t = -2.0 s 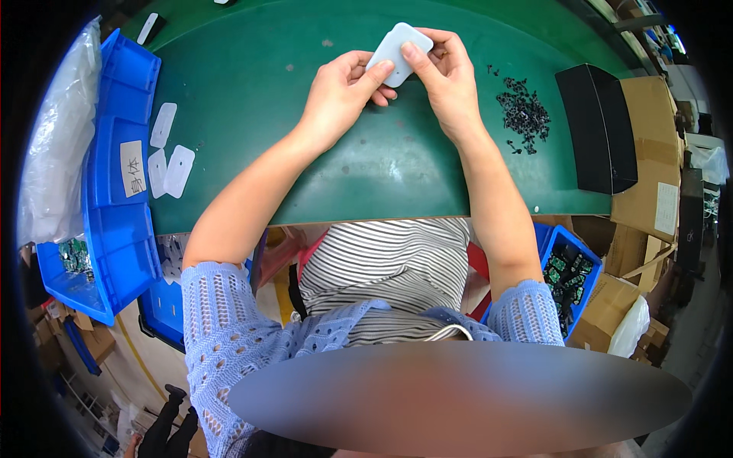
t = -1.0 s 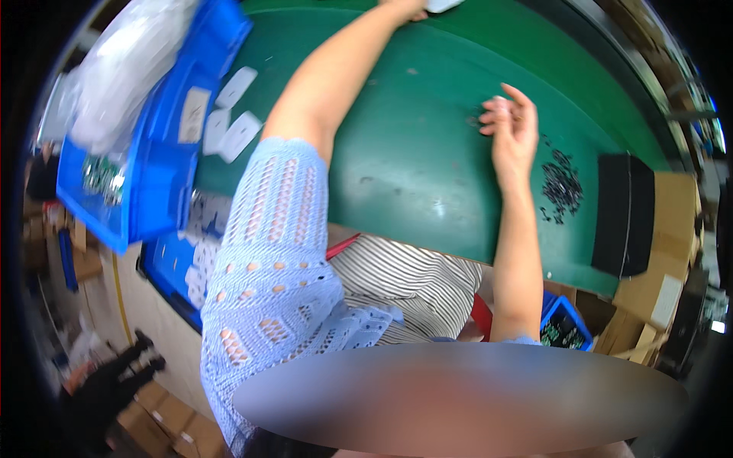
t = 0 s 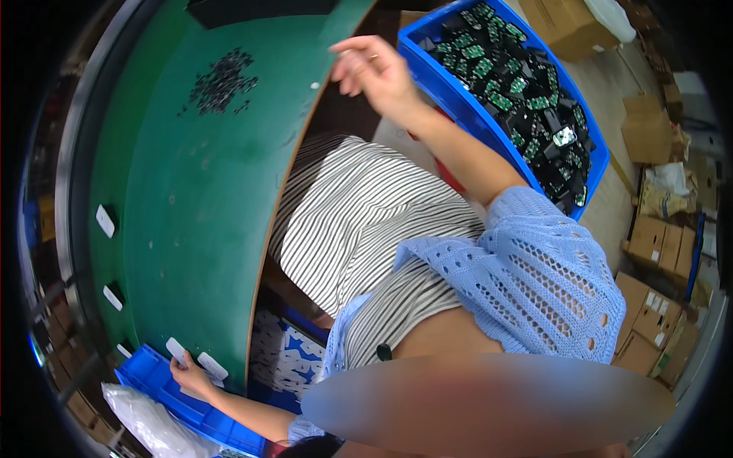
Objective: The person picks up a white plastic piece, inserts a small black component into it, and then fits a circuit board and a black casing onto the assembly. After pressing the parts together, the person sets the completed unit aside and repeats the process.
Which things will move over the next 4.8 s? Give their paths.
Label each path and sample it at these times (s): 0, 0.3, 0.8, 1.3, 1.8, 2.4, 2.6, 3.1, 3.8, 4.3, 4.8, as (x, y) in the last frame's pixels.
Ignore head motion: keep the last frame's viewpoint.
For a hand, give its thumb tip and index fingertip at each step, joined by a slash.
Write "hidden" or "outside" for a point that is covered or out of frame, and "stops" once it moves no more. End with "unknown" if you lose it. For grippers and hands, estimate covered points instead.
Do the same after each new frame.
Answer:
white plastic cover: (178, 350) (163, 326) (174, 301) (182, 232) (165, 215) (163, 217) (164, 208) (166, 205) (184, 195) (186, 195) (175, 236)
small black component: hidden hidden hidden hidden (187, 186) (178, 195) (180, 202) (184, 200) (188, 196) (180, 219) (173, 239)
left hand: (182, 350)/(168, 352) (169, 327)/(156, 331) (179, 303)/(178, 298) (184, 238)/(182, 228) (178, 215)/(174, 208) (169, 223)/(163, 218) (170, 221)/(168, 217) (165, 225)/(168, 224) (171, 224)/(173, 216) (163, 227)/(162, 219) (152, 236)/(156, 237)
right hand: (351, 54)/(339, 49) (465, 47)/(468, 46) (272, 95)/(265, 75) (244, 104)/(242, 95) (174, 195)/(165, 194) (166, 209)/(167, 202) (168, 213)/(167, 206) (172, 214)/(173, 203) (173, 211)/(175, 195) (174, 211)/(173, 198) (420, 32)/(423, 28)

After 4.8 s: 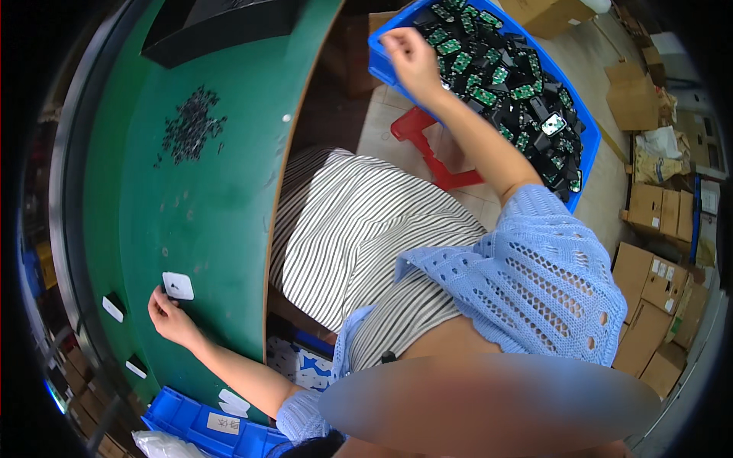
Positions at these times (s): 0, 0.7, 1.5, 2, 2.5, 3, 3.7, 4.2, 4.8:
white plastic cover: (178, 285) (172, 287) (195, 255) (198, 273) (175, 269) (154, 264) (151, 290) (149, 292) (156, 293)
black casing with circuit board: hidden (446, 38) (228, 179) (194, 241) (198, 243) (151, 244) hidden hidden (161, 251)
small black component: (176, 287) (185, 269) (199, 241) (184, 241) (170, 240) (156, 239) (153, 252) hidden hidden
left hand: (156, 290)/(159, 289) (181, 280)/(156, 282) (203, 263)/(168, 250) (181, 276)/(168, 257) (199, 279)/(177, 263) (166, 256)/(163, 248) (157, 270)/(168, 261) (160, 267)/(168, 258) (171, 258)/(176, 257)
right hand: (381, 43)/(384, 37) (456, 32)/(455, 24) (241, 193)/(216, 178) (199, 244)/(175, 246) (204, 243)/(180, 254) (145, 250)/(136, 242) (142, 262)/(137, 254) (146, 267)/(139, 254) (138, 258)/(145, 255)

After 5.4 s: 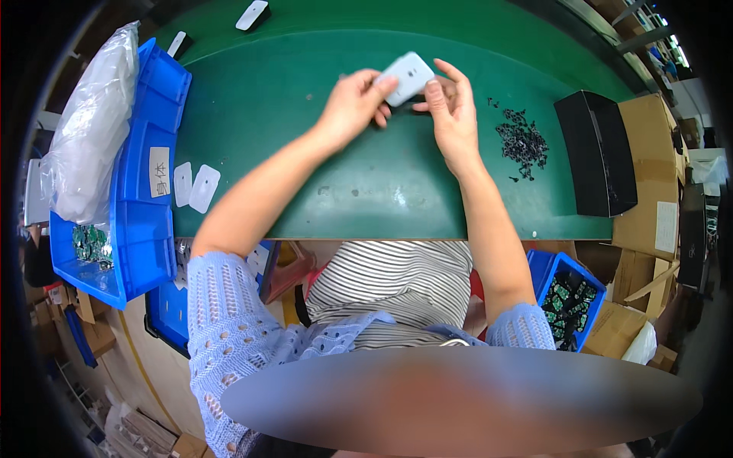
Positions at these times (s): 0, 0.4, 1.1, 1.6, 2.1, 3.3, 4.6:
white plastic cover: (404, 78) (350, 2) (339, 5) (325, 9) stops
white plastic cover: (204, 188) (204, 188) (204, 188) (211, 168) (360, 75) (370, 82) (373, 91)
black casing with circuit board: (407, 95) hidden hidden (339, 15) stops
small black component: hidden hidden hidden hidden (387, 71) (376, 88) (377, 92)
left hand: (396, 76)/(393, 88) (347, 1)/(344, 15) (321, 158)/(318, 144) (228, 167)/(211, 140) (360, 72)/(354, 56) (366, 85)/(366, 78) (370, 92)/(369, 86)
right hand: (431, 80)/(434, 67) (459, 74)/(463, 68) (489, 94)/(500, 94) (471, 77)/(471, 73) (389, 71)/(389, 53) (391, 88)/(394, 83) (386, 95)/(391, 91)

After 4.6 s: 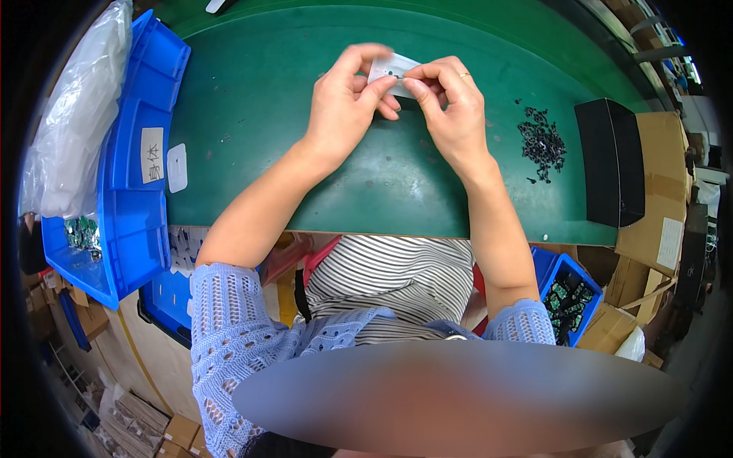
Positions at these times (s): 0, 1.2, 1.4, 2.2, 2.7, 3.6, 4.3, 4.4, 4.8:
white plastic cover: (395, 76) (408, 91) (421, 79) (342, 73) (374, 83) (415, 117) (420, 98) (420, 95) (423, 85)
black casing with circuit board: hidden hidden hidden hidden (558, 293) (439, 108) (417, 114) (414, 113) (419, 67)
small black component: (396, 77) (406, 75) (408, 75) (341, 69) (370, 80) hidden hidden hidden (433, 84)
left hand: (393, 77)/(392, 70) (398, 87)/(396, 88) (393, 75)/(397, 68) (353, 48)/(344, 37) (375, 98)/(383, 66) (390, 95)/(415, 69) (371, 110)/(411, 94) (371, 113)/(410, 93) (409, 91)/(405, 71)
right hand: (409, 81)/(415, 78) (409, 92)/(418, 84) (417, 80)/(423, 71) (548, 294)/(549, 304) (567, 298)/(564, 294) (450, 120)/(457, 96) (427, 123)/(430, 102) (425, 122)/(428, 100) (443, 83)/(441, 65)

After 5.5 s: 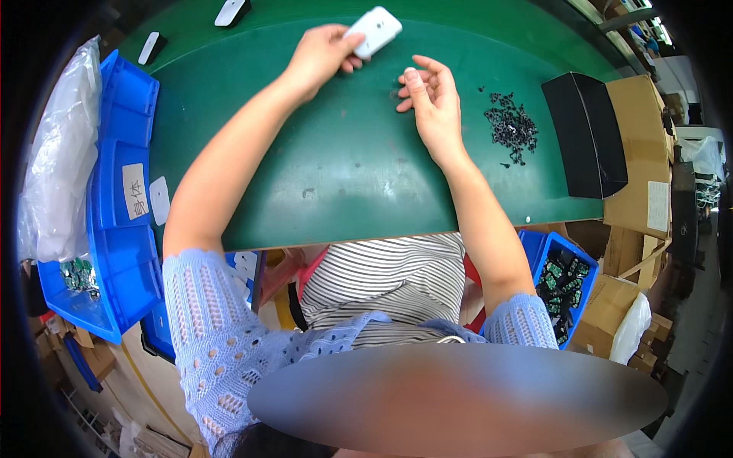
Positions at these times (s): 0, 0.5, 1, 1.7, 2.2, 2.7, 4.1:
white plastic cover: (372, 32) outside outside stops
white plastic cover: (159, 200) (159, 200) (159, 200) (164, 167) (210, 126) (350, 122) (386, 94)
black casing with circuit board: (359, 19) outside outside stops
left hand: (363, 33)/(363, 39) outside/(330, 4) (253, 122)/(239, 94) (171, 169)/(159, 136) (204, 120)/(202, 119) (343, 115)/(341, 100) (388, 94)/(394, 88)
right hand: (404, 72)/(411, 62) (399, 80)/(400, 76) (408, 69)/(404, 64) (500, 214)/(497, 202) (540, 231)/(548, 227) (487, 151)/(495, 142) (402, 92)/(404, 92)

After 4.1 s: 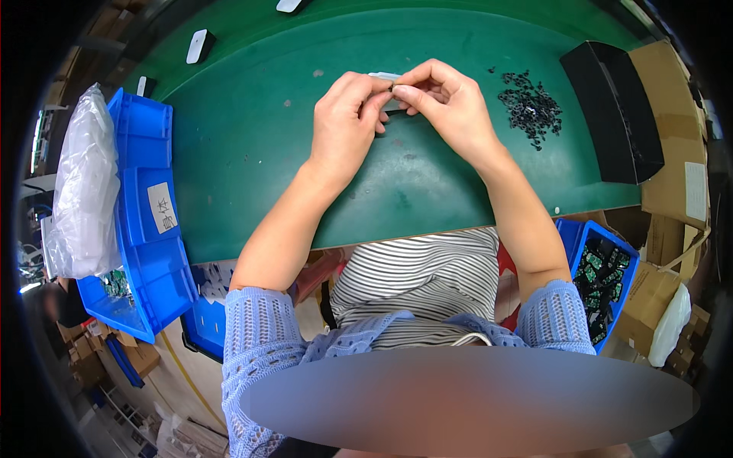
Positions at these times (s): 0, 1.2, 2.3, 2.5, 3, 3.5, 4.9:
white plastic cover: (387, 90) (401, 83) (355, 77) (357, 70) (379, 67) (421, 82) (452, 114)
black casing with circuit board: (300, 8) (300, 8) (300, 8) (300, 8) (300, 8) (300, 8) (457, 98)
black casing with circuit board: hidden hidden hidden hidden (602, 257) (535, 179) (457, 104)
small black component: (393, 86) (396, 84) (351, 72) (359, 71) (379, 66) (427, 83) hidden
left hand: (388, 91)/(393, 84) (391, 83)/(389, 87) (356, 51)/(345, 46) (380, 75)/(353, 51) (401, 77)/(375, 47) (420, 94)/(426, 59) (426, 98)/(438, 88)
right hand: (401, 88)/(404, 86) (405, 84)/(421, 69) (590, 264)/(598, 255) (590, 261)/(596, 252) (599, 254)/(599, 257) (559, 177)/(552, 171) (471, 113)/(459, 89)

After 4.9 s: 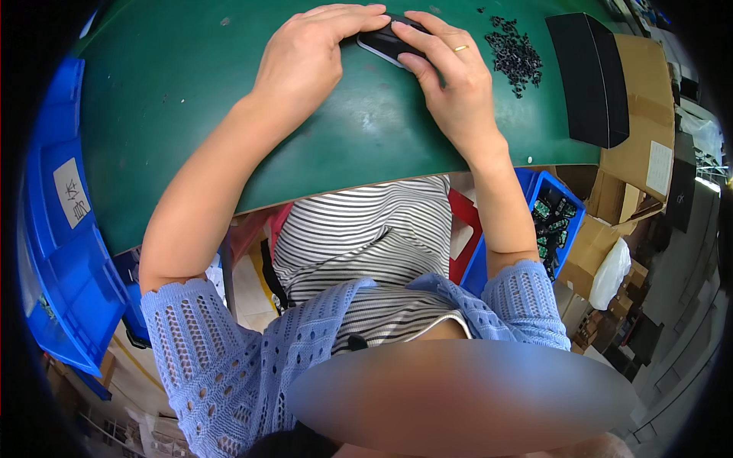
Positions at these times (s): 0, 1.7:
white plastic cover: (381, 53) outside
black casing with circuit board: (389, 40) outside
black casing with circuit board: (389, 40) outside
left hand: (351, 29)/(369, 20) outside
right hand: (405, 53)/(395, 26) outside

